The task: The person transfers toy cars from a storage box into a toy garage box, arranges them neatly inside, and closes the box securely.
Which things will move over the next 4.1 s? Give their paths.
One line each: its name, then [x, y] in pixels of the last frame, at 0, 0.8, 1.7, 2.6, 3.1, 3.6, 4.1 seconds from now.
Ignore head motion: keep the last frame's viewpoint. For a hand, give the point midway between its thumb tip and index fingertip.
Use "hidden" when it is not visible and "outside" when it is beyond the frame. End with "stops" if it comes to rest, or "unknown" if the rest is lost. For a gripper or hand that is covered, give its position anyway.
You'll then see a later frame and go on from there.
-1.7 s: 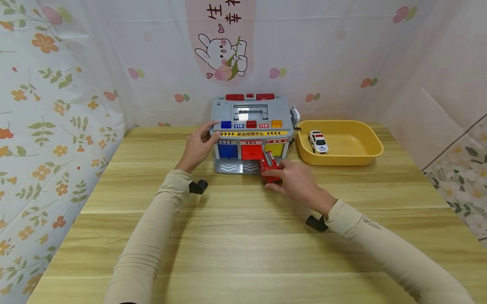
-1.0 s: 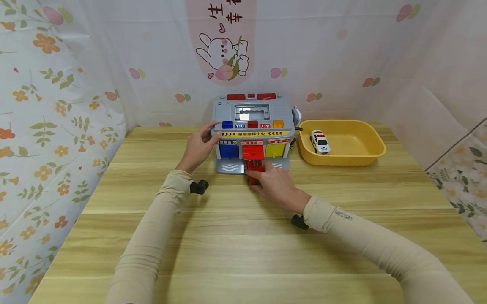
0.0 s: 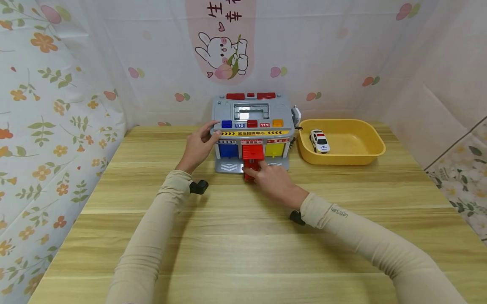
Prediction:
right hand: [252, 174] [259, 188] [263, 177] [263, 177] [264, 172] [265, 177] [264, 172]

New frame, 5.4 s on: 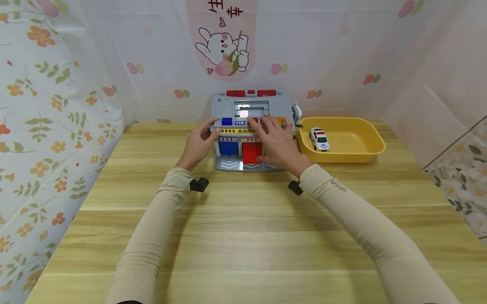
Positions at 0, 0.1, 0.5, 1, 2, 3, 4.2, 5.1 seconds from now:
right hand: [254, 139] [254, 140] [254, 136] [256, 131] [253, 133] [287, 118] [321, 141] [319, 145]

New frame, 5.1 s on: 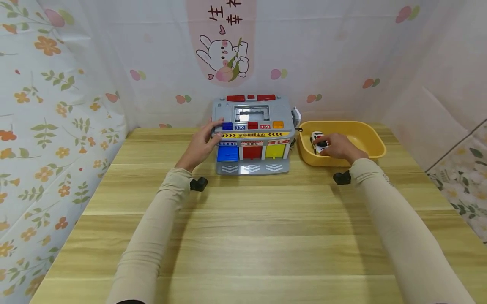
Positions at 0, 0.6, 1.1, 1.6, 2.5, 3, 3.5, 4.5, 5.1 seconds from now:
white toy police car: [320, 143] [320, 142] [322, 138] [320, 140] [320, 142] [310, 153] [298, 159] [271, 172] [249, 173]
right hand: [320, 148] [320, 148] [321, 145] [320, 147] [321, 152] [312, 164] [300, 170] [272, 182] [248, 184]

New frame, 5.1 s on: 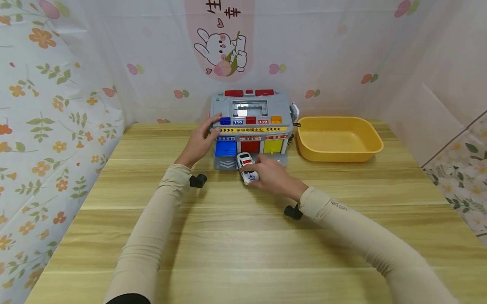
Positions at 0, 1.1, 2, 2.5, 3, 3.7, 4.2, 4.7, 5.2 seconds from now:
white toy police car: [247, 168] [225, 167] [225, 164] [226, 167] [227, 168] [227, 167] stops
left hand: [223, 122] [223, 121] [222, 122] [215, 128] [220, 149] [221, 149] [222, 145] [225, 144] [225, 141]
right hand: [246, 179] [225, 171] [225, 169] [227, 171] [228, 170] [257, 169] [293, 115] [286, 126] [282, 128]

